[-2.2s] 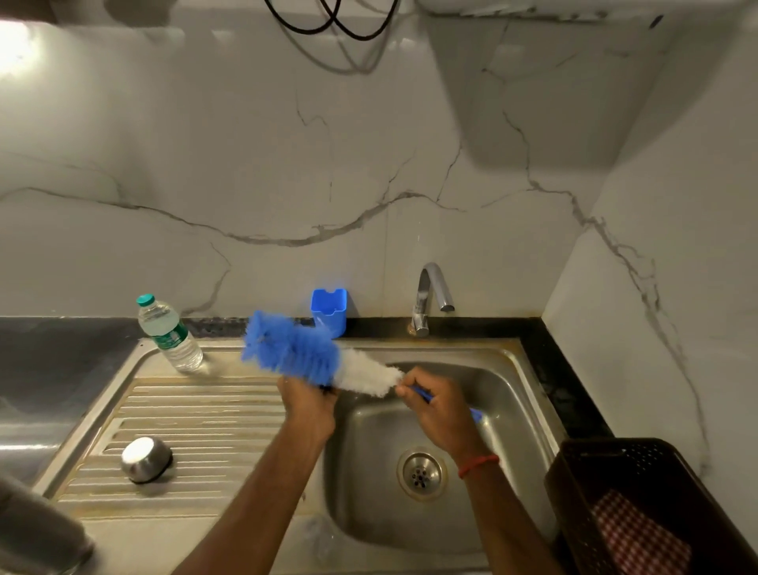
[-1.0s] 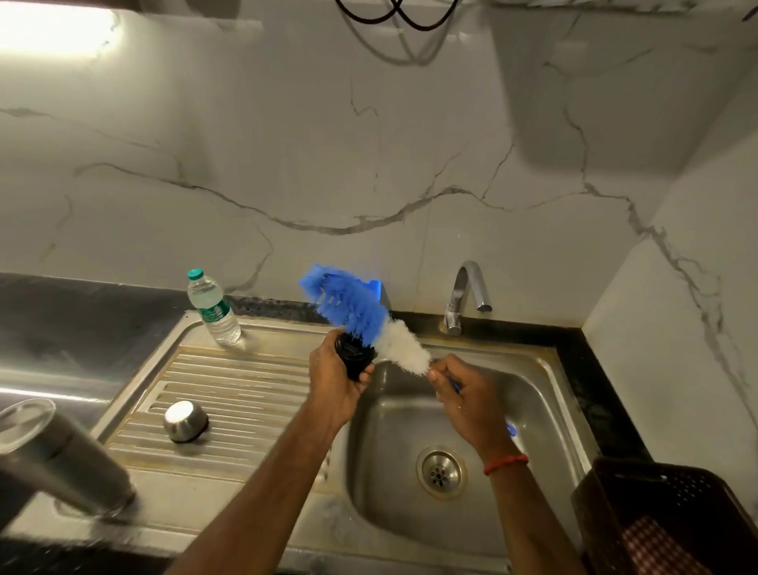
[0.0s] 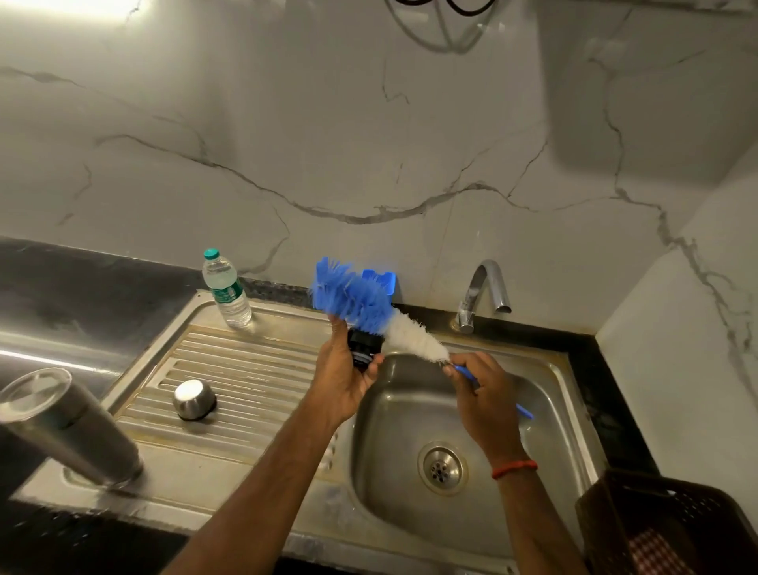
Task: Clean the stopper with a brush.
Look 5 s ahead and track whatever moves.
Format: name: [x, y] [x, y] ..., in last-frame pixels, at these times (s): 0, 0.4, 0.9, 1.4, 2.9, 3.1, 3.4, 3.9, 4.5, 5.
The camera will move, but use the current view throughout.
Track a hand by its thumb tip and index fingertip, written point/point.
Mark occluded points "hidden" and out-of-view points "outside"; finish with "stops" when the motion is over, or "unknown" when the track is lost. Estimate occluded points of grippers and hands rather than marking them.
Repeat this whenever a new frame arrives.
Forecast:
blue and white bottle brush: [405, 333] [415, 329] [403, 333] [392, 334] [394, 360] [395, 346] [400, 342] [425, 354] [416, 349] [407, 340]
black flask stopper: [365, 346] [356, 329] [353, 343] [366, 349] [353, 360] [359, 347] [364, 349] [356, 339] [361, 355] [360, 349]
left hand: [340, 309]/[374, 329] [326, 297]/[358, 312] [338, 308]/[368, 327] [354, 320]/[373, 336] [353, 311]/[363, 315] [349, 304]/[358, 303] [361, 323]/[380, 331] [346, 298]/[367, 306] [323, 312]/[366, 328] [348, 304]/[365, 312]
right hand: [451, 366]/[445, 363] [455, 366]/[450, 359] [441, 368]/[437, 376] [425, 376]/[418, 390] [432, 386]/[429, 403] [440, 380]/[436, 397] [445, 374]/[438, 399] [463, 386]/[457, 400] [452, 376]/[452, 386] [446, 377]/[445, 388]

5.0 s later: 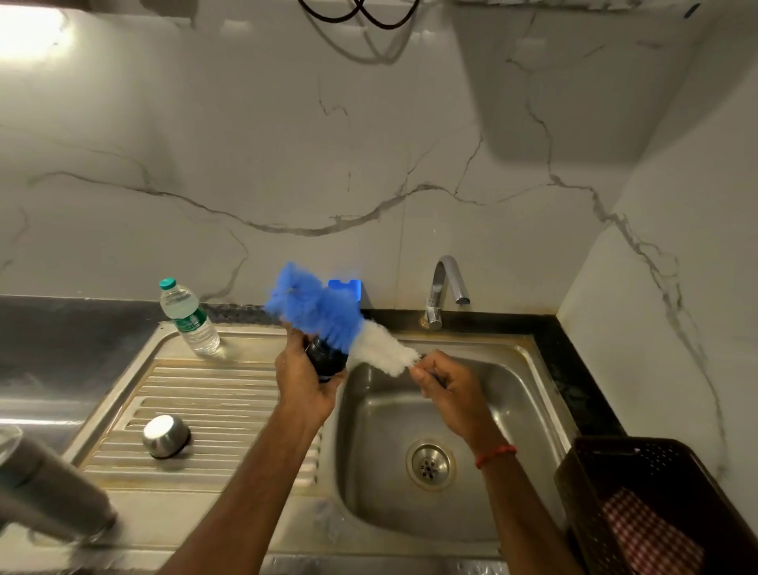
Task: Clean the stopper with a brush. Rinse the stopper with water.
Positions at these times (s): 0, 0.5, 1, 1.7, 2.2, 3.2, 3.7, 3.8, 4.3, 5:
blue and white bottle brush: [373, 343] [394, 365] [361, 360] [349, 358] [339, 369] [345, 298] [339, 261] [339, 266] [332, 269] [332, 269]
black flask stopper: [327, 358] [316, 369] [308, 369] [285, 363] [284, 322] [288, 316] [286, 293] [287, 294] [297, 307] [374, 326]
left hand: [309, 316]/[328, 321] [308, 330]/[324, 328] [295, 327]/[318, 329] [286, 316]/[299, 341] [250, 299]/[311, 305] [283, 293]/[303, 306] [279, 272]/[299, 284] [281, 272]/[300, 284] [289, 281]/[307, 295] [362, 306]/[370, 313]
right hand: [415, 373]/[415, 384] [431, 383]/[434, 399] [395, 393]/[403, 408] [370, 372]/[378, 386] [357, 386]/[363, 391] [351, 289]/[346, 288] [330, 235]/[329, 238] [329, 246]/[339, 240] [344, 298]/[342, 293] [354, 342]/[375, 309]

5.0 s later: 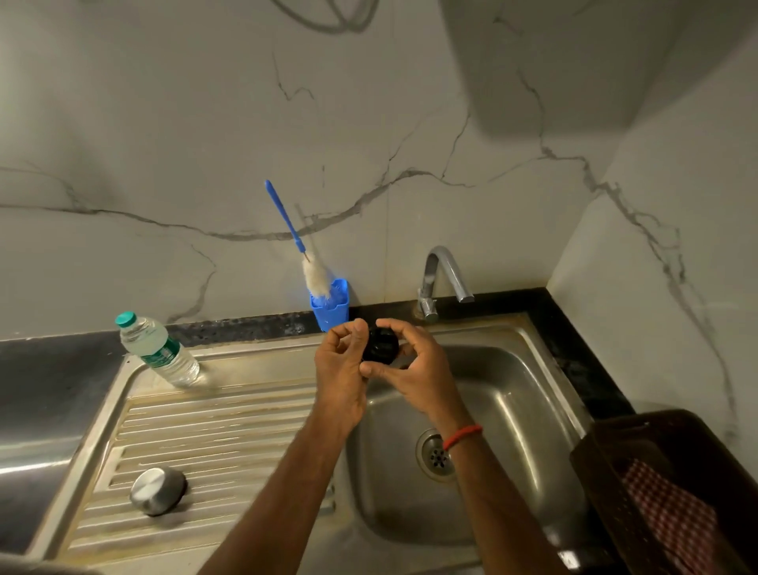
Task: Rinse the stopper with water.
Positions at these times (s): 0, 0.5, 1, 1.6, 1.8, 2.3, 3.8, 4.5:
black flask stopper: [379, 345] [426, 352] [455, 344] [460, 346] stops
left hand: [365, 326]/[371, 329] [415, 343]/[412, 348] [418, 302]/[423, 314] [435, 308]/[431, 309] [430, 299]/[433, 313] [423, 326]/[431, 345] [416, 336]/[431, 346] [413, 337]/[427, 349]
right hand: [361, 368]/[377, 324] [407, 367]/[422, 332] [438, 358]/[455, 329] [443, 357]/[459, 333] [441, 357]/[455, 332] [439, 363]/[447, 335] [458, 338]/[436, 342] [461, 339]/[439, 345]

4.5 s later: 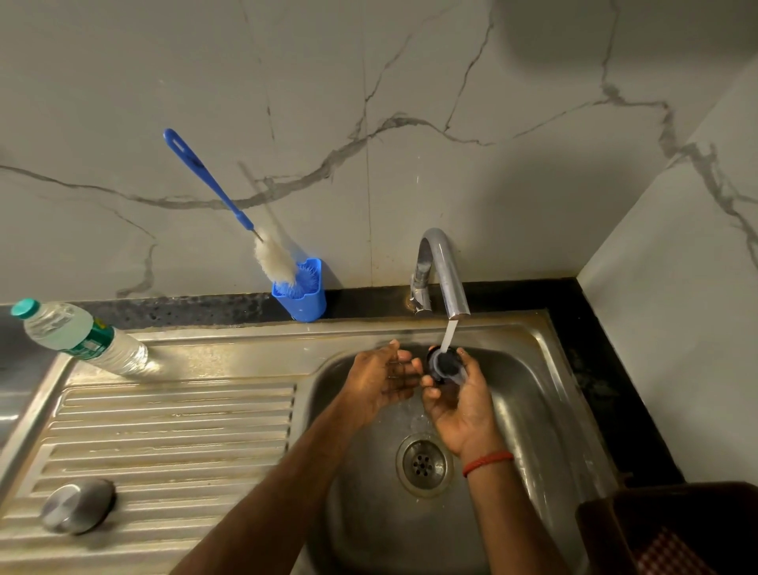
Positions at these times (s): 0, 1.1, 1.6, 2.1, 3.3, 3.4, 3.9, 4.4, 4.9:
black flask stopper: [445, 365] [419, 378] [440, 352] [435, 364] [419, 387] [417, 364] [421, 419] [405, 394] [413, 393]
left hand: [394, 344]/[411, 358] [419, 289]/[425, 292] [460, 310]/[454, 296] [446, 321]/[450, 328] [369, 369]/[383, 376] [367, 362]/[384, 369] [381, 356]/[392, 366] [352, 357]/[394, 361] [284, 372]/[339, 323]
right hand: [453, 352]/[426, 355] [431, 355]/[418, 356] [416, 353]/[430, 325] [410, 372]/[430, 329] [400, 395]/[417, 347] [392, 392]/[409, 350] [401, 415]/[415, 377] [380, 404]/[396, 361] [395, 397]/[406, 348]

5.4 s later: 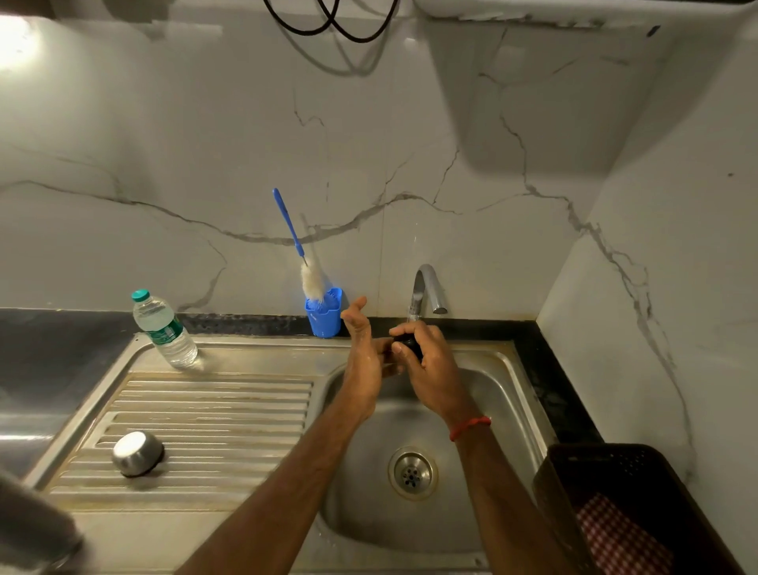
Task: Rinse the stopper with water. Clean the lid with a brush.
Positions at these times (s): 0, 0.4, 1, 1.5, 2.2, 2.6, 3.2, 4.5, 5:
black flask stopper: [407, 347] [429, 314] [406, 364] [322, 375] [191, 432] [129, 495] [101, 524] hidden hidden
steel cup-shaped flask lid: [137, 453] [137, 453] [137, 453] [137, 453] [137, 453] [137, 453] [137, 453] [224, 377] [257, 354]
left hand: [347, 314]/[362, 296] [367, 306]/[389, 308] [355, 328]/[372, 335] [309, 362]/[315, 372] [178, 383]/[178, 388] [129, 386]/[135, 388] [163, 405]/[152, 401] [211, 371]/[211, 365] [256, 343]/[260, 325]
right hand: [396, 345]/[395, 329] [403, 323]/[417, 298] [381, 368]/[405, 349] [310, 377]/[333, 350] [184, 457]/[194, 412] [146, 520]/[129, 481] [128, 547]/[106, 516] [214, 396]/[232, 372] [256, 358]/[268, 342]

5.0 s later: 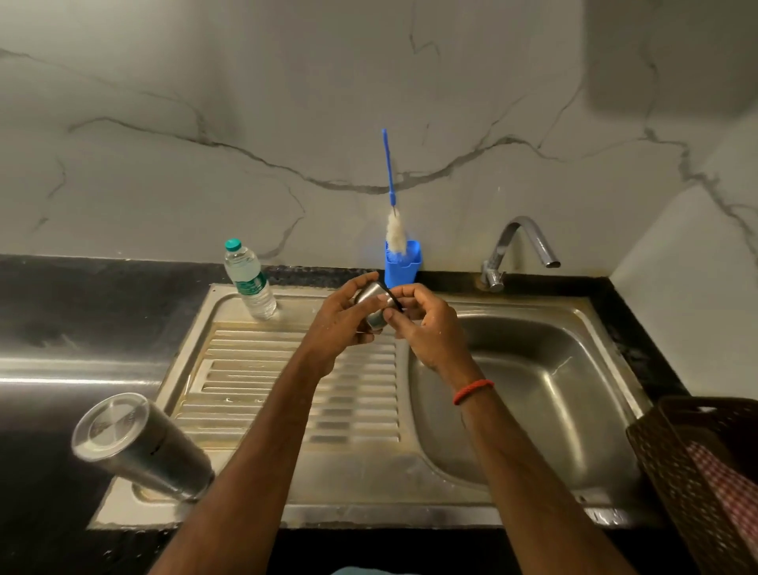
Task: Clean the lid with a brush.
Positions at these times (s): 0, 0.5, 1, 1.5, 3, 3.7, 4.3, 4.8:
blue and white bottle brush: [396, 231] [396, 231] [395, 230] [406, 202] [499, 274] [539, 276] [540, 257] [540, 256]
steel cup-shaped flask lid: [375, 306] [370, 265] [354, 237] [354, 243] [448, 349] [472, 338] [481, 323] [484, 321]
left hand: [384, 294]/[379, 276] [383, 266]/[365, 242] [367, 242]/[345, 219] [366, 246]/[347, 226] [438, 310]/[460, 323] [459, 303]/[473, 315] [466, 292]/[482, 301] [469, 292]/[489, 304]
right hand: [385, 310]/[391, 294] [401, 252]/[408, 246] [377, 186]/[389, 181] [405, 140]/[406, 155] [562, 205]/[565, 203] [594, 207]/[609, 212] [607, 196]/[609, 196] [606, 202]/[609, 197]

